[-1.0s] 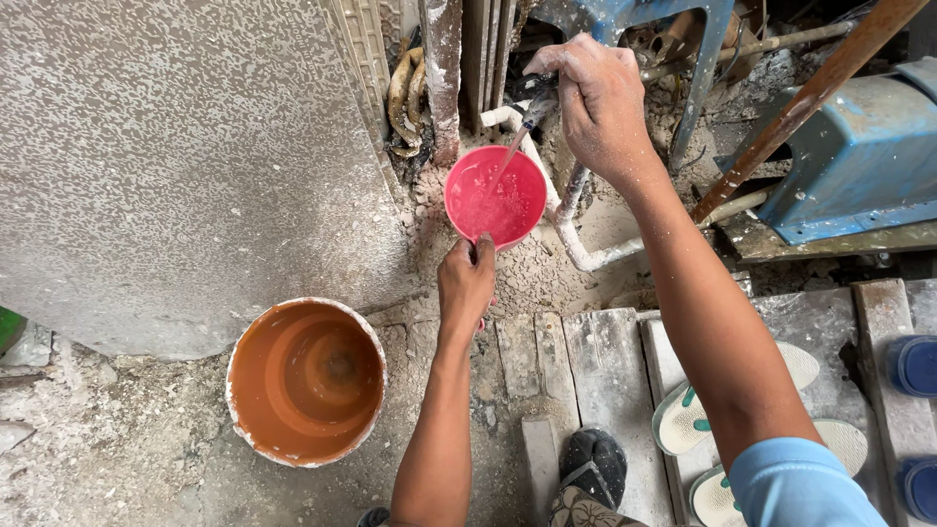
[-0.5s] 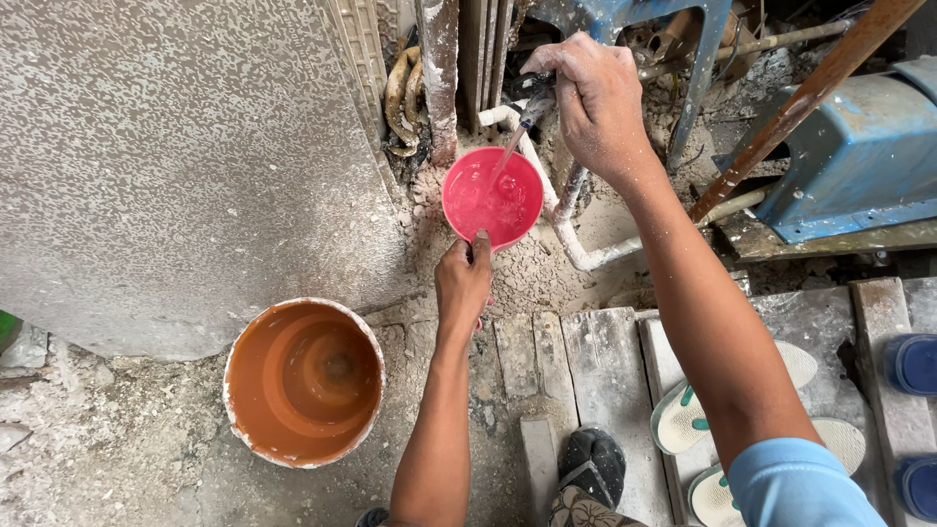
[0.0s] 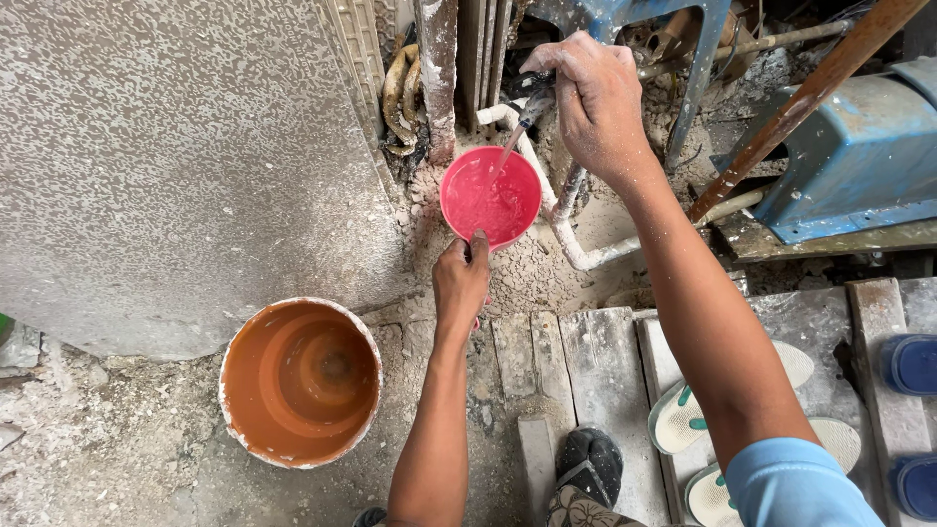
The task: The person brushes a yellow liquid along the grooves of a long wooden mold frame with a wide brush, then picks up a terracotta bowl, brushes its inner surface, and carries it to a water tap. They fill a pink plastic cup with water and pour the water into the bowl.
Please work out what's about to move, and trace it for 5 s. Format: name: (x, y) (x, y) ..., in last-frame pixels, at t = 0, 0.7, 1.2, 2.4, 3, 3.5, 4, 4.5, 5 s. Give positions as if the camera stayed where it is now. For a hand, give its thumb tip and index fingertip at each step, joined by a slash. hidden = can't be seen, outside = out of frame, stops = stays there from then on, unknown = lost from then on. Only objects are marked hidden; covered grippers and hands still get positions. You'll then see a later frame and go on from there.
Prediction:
pink plastic cup with handle: (490, 196) (489, 198) (492, 198) (488, 201) (491, 205) (490, 208) (488, 209) (400, 275) (246, 395)
black water tap handle: (534, 82) (531, 81) (533, 81) (534, 83) (541, 83) (543, 84) (570, 74) hidden hidden
left hand: (481, 236)/(480, 240) (477, 238)/(478, 244) (478, 240)/(484, 255) (478, 243)/(480, 250) (481, 246)/(481, 256) (479, 253)/(479, 264) (474, 254)/(478, 270) (381, 329)/(383, 351) (258, 448)/(256, 479)
right hand: (567, 69)/(534, 68) (563, 66)/(531, 66) (564, 66)/(532, 68) (571, 73)/(539, 77) (579, 77)/(541, 77) (581, 74)/(541, 83) (597, 70)/(590, 97) (575, 272)/(577, 281) (371, 380)/(380, 352)

